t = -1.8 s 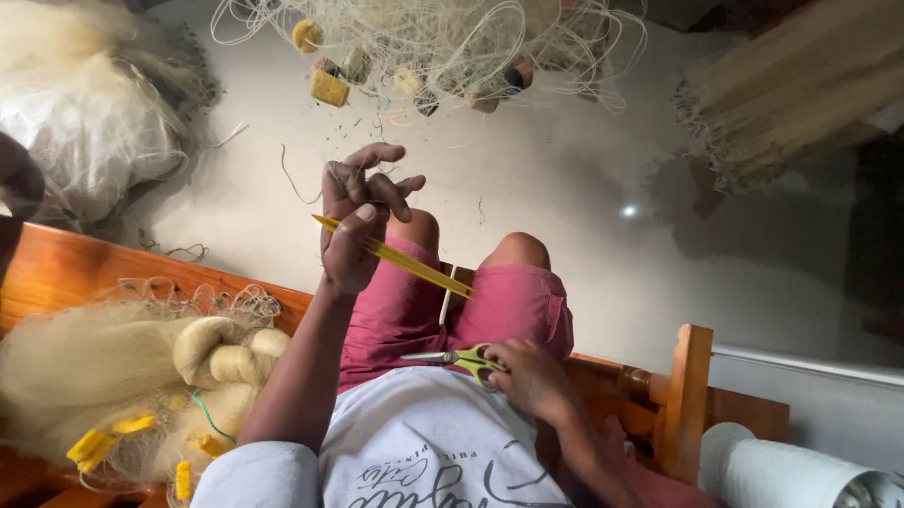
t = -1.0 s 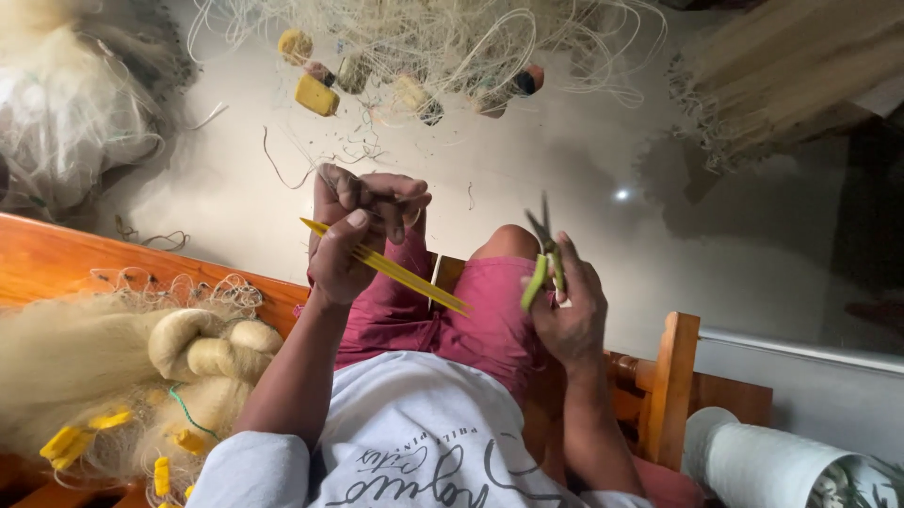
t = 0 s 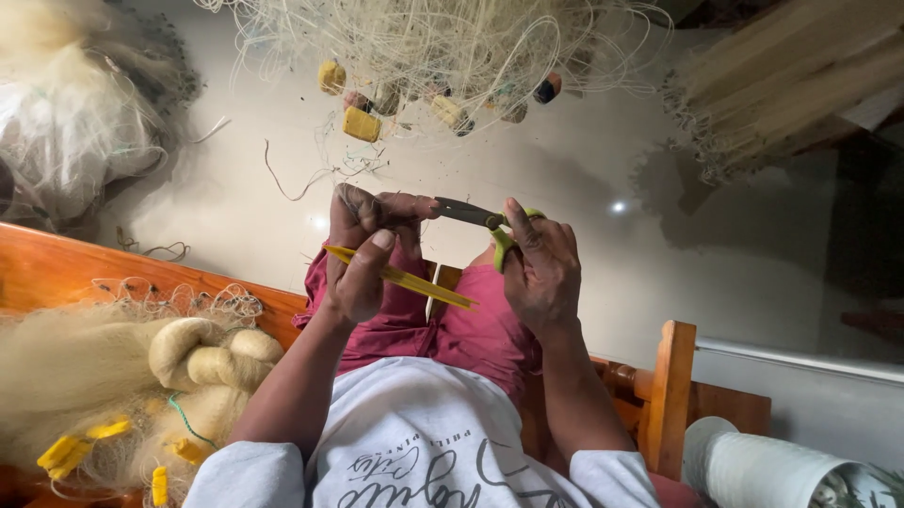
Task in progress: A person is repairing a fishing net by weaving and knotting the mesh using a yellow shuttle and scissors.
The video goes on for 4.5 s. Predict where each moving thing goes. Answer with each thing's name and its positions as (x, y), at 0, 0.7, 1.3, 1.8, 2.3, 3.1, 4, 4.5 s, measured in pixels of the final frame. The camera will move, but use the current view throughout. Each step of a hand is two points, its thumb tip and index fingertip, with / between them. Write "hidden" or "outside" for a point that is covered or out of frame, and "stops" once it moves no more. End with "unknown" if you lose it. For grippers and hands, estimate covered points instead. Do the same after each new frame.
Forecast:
green-handled scissors: (494, 223) (492, 222) (487, 227) (468, 292) (445, 360) stops
yellow netting shuttle: (400, 278) (398, 277) (393, 282) (316, 268) (121, 292) (3, 280) (72, 237) (185, 215)
pale fishing net with floats: (438, 56) (429, 52) (421, 54) (408, 38) (389, 4) outside outside outside
left hand: (384, 235)/(377, 222) (380, 234)/(373, 221) (376, 237)/(372, 222) (269, 203)/(259, 191) (5, 200)/(13, 176) outside outside (117, 145)/(119, 158)
right hand: (509, 236)/(509, 204) (498, 236)/(505, 205) (490, 243)/(496, 207) (495, 318)/(485, 285) (443, 335)/(438, 323) (536, 44)/outside (547, 203)/(548, 169) (593, 217)/(615, 158)

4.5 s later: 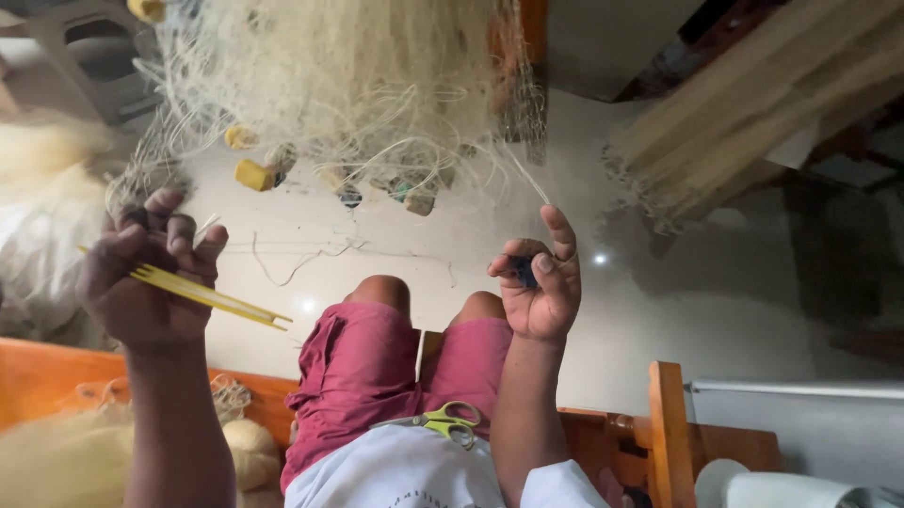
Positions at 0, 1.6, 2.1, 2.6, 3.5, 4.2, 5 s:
yellow netting shuttle: (191, 289) (370, 181) (408, 188) (394, 176) (344, 235) (439, 285) (472, 283)
pale fishing net with floats: (346, 87) (407, 75) (390, 75) (400, 70) (405, 98) (396, 103) (414, 105)
left hand: (139, 236)/(140, 246) (289, 59)/(328, 34) (335, 76)/(367, 62) (307, 64)/(337, 53) (296, 154)/(316, 141) (405, 215)/(431, 181) (444, 206)/(472, 180)
right hand: (541, 260)/(550, 211) (606, 73)/(550, 56) unknown

